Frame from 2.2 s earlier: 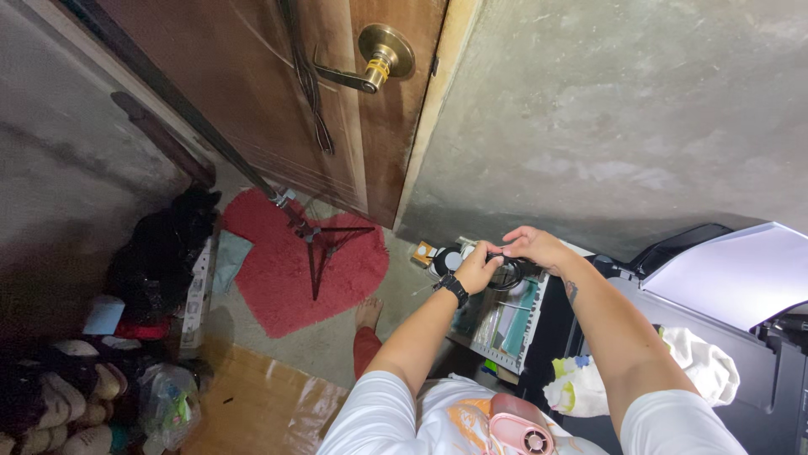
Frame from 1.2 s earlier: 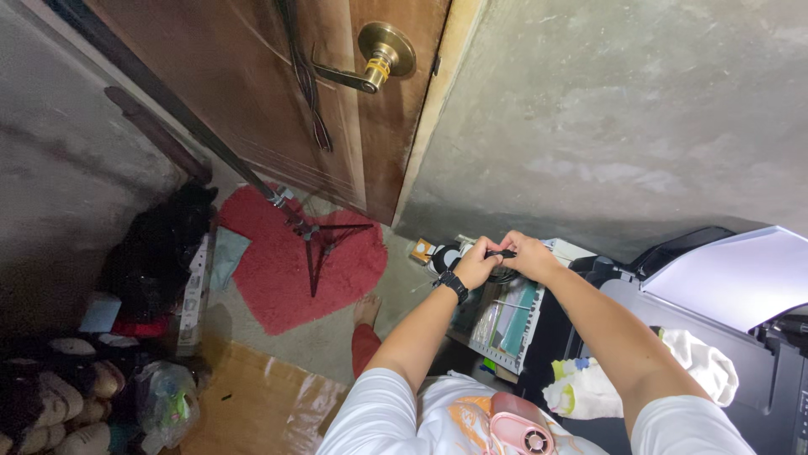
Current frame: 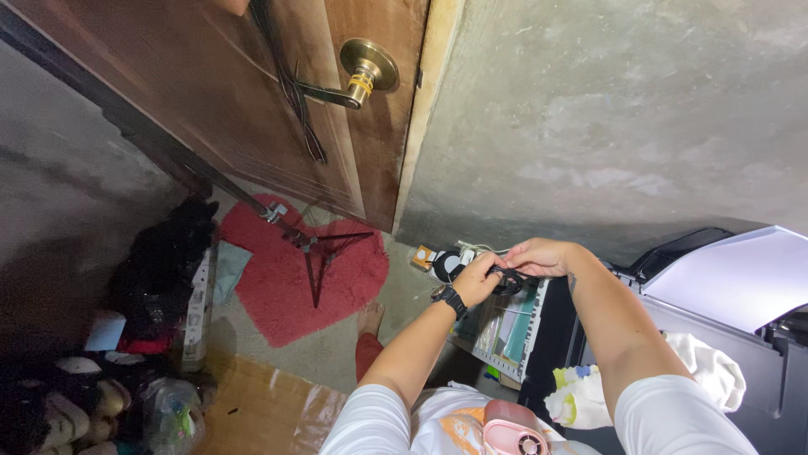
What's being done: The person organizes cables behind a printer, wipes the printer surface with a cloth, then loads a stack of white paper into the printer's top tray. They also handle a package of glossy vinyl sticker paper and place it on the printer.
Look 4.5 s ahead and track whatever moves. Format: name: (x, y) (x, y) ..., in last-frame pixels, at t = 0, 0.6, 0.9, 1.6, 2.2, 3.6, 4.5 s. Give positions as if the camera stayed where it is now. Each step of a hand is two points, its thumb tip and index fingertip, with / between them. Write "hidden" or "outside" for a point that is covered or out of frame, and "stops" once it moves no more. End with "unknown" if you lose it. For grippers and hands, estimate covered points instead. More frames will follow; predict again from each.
left hand: (501, 274)/(502, 266) (508, 279)/(504, 264) (504, 273)/(501, 267) (498, 259)/(492, 261) (495, 255)/(491, 259) (479, 321)/(469, 315) (484, 310)/(521, 297)
right hand: (510, 262)/(505, 264) (507, 259)/(503, 259) (504, 261)/(501, 260) (505, 257)/(502, 253) (501, 262)/(501, 261) (528, 277)/(531, 260) (526, 344)/(552, 301)

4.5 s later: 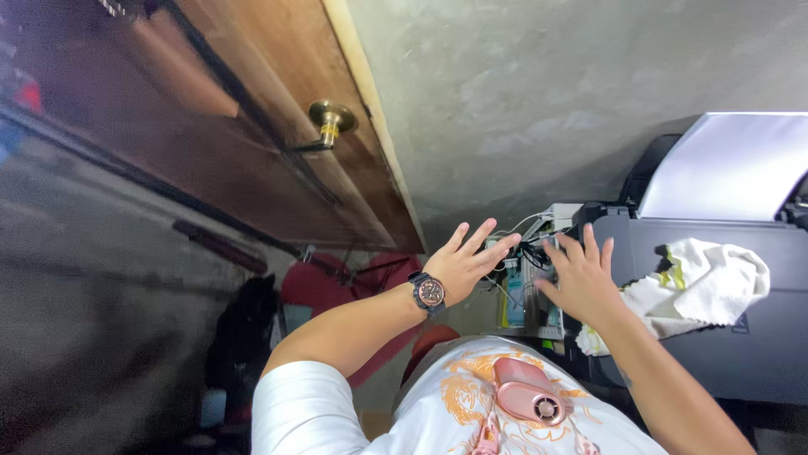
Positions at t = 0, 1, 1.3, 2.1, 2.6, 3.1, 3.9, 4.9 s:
white and lime cleaning cloth: (682, 291) (683, 343) (751, 408) (721, 358) outside outside (725, 361) outside
left hand: (484, 266)/(509, 244) (729, 363)/(763, 324) (772, 449)/outside (704, 400)/(748, 384) outside outside (707, 398)/(719, 399) outside
right hand: (538, 286)/(546, 241) outside outside outside (692, 434)/(661, 408) outside outside outside

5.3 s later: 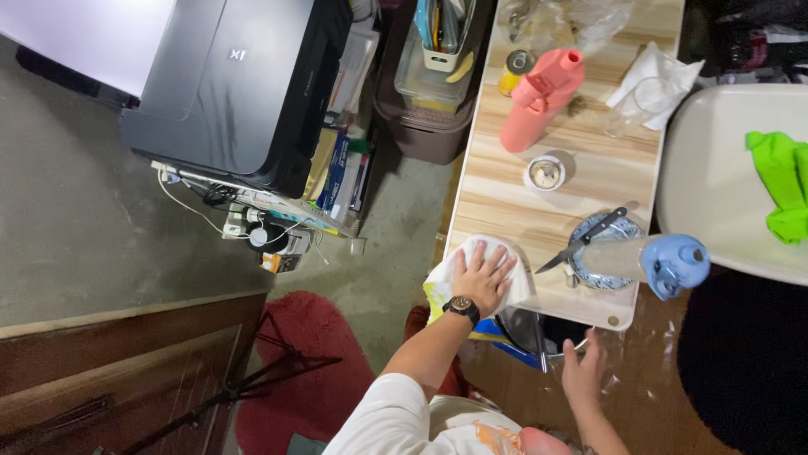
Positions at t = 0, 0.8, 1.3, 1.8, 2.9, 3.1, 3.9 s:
white and lime cleaning cloth: (477, 274) (483, 189) (499, 136) (519, 73) (490, 275) (498, 222) (521, 100)
coral pink water bottle: (540, 100) (540, 100) (590, 76) (615, 60) (604, 79) (611, 75) (626, 83)
left hand: (507, 282)/(512, 258) (516, 185)/(515, 161) (533, 137)/(542, 113) (553, 86)/(568, 46) (494, 307)/(534, 290) (512, 224)/(534, 204) (548, 114)/(562, 87)
right hand: (565, 341)/(587, 328) (527, 137)/(579, 76) (597, 63)/(640, 50) (647, 29)/outside (645, 17)/outside (645, 5)/(659, 1) outside

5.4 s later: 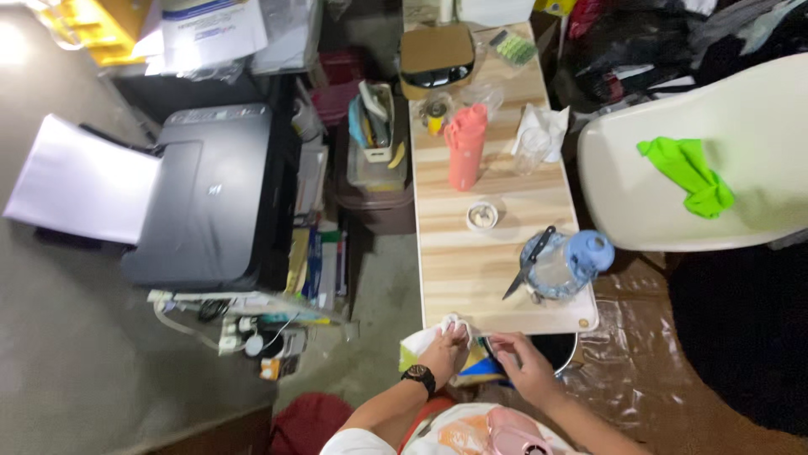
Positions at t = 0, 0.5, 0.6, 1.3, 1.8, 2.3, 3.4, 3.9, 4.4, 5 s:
white and lime cleaning cloth: (436, 343) (437, 351) (432, 358) (316, 367) (242, 285) (285, 240) (266, 204) (235, 310) (279, 269) (289, 272)
stack of white paper: (83, 181) (83, 181) (83, 181) (83, 181) (83, 181) (83, 181) (83, 181) (83, 181) (89, 221) (87, 213)
left hand: (455, 352)/(461, 346) (417, 366)/(424, 357) (410, 363)/(414, 359) (95, 449)/(110, 441) (136, 344)/(121, 320) (242, 209)/(216, 188) (223, 173)/(212, 160) (161, 286)/(150, 279) (234, 239)/(206, 228) (99, 273)/(102, 277)
right hand: (501, 355)/(497, 339) (502, 381)/(499, 362) (480, 386)/(482, 351) (352, 330)/(353, 337) (241, 230)/(224, 193) (262, 165)/(253, 125) (248, 133)/(233, 125) (129, 138)/(115, 124) (126, 186)/(129, 167) (138, 166)/(138, 173)

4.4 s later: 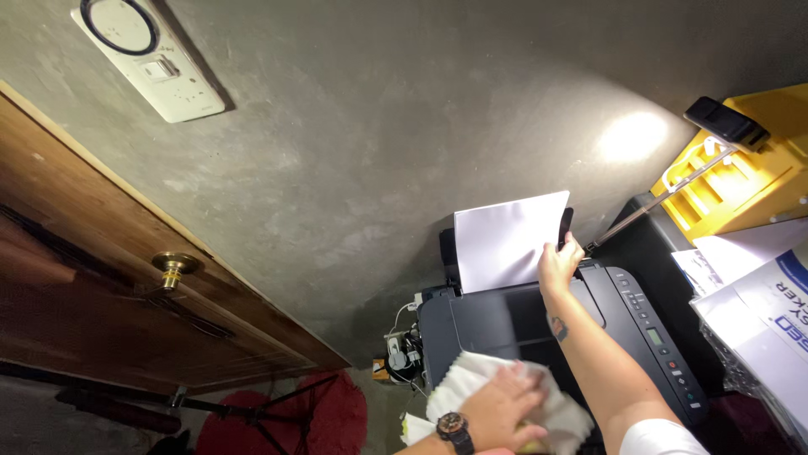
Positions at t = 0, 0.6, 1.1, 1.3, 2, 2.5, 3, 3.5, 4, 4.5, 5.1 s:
white and lime cleaning cloth: (505, 404) (506, 423) stops
stack of white paper: (509, 241) (516, 243) (529, 228) (541, 197) (548, 245) (531, 261) (530, 291) (545, 310) (539, 329) (530, 343) (540, 348)
left hand: (541, 434)/(543, 392) (463, 260)/(460, 259) (472, 248)/(469, 249) (471, 230)/(471, 226) (484, 286)/(486, 262) (470, 275)/(473, 272) (460, 289)/(468, 279) (468, 296)/(477, 288) (487, 308)/(490, 305) (464, 322)/(471, 331) (457, 323)/(460, 329)
right hand: (549, 243)/(568, 234) (573, 243)/(564, 240) (580, 230)/(573, 229) (604, 203)/(596, 200) (571, 287)/(593, 260) (589, 275)/(583, 251) (585, 292)/(580, 270) (606, 311)/(595, 291) (615, 317)/(587, 317) (571, 335)/(573, 329) (589, 342)/(589, 323)

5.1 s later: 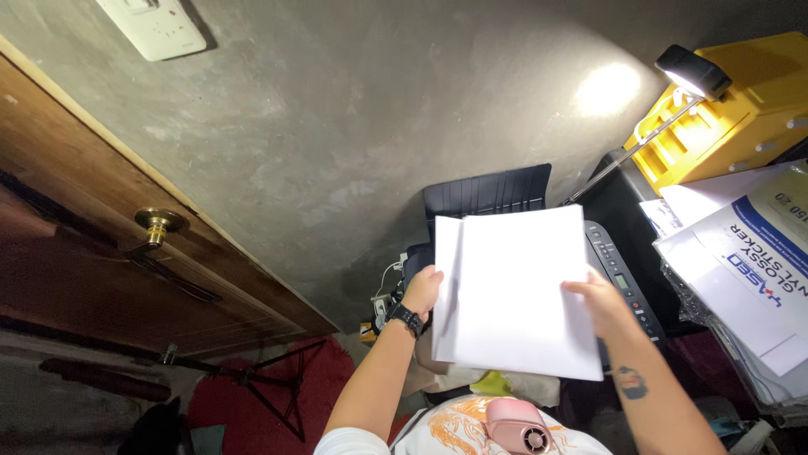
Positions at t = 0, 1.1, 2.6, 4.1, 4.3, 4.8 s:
stack of white paper: (518, 291) (548, 287) (522, 215) (522, 234) stops
left hand: (439, 273)/(442, 280) (501, 260)/(493, 262) (484, 216)/(481, 208) (479, 244)/(479, 228) (490, 250)/(477, 239) (483, 249)/(468, 242)
right hand: (563, 283)/(563, 267) (594, 276)/(590, 259) (546, 230)/(549, 222) (579, 238)/(567, 235) (552, 244)/(551, 239) (557, 242)/(555, 235)

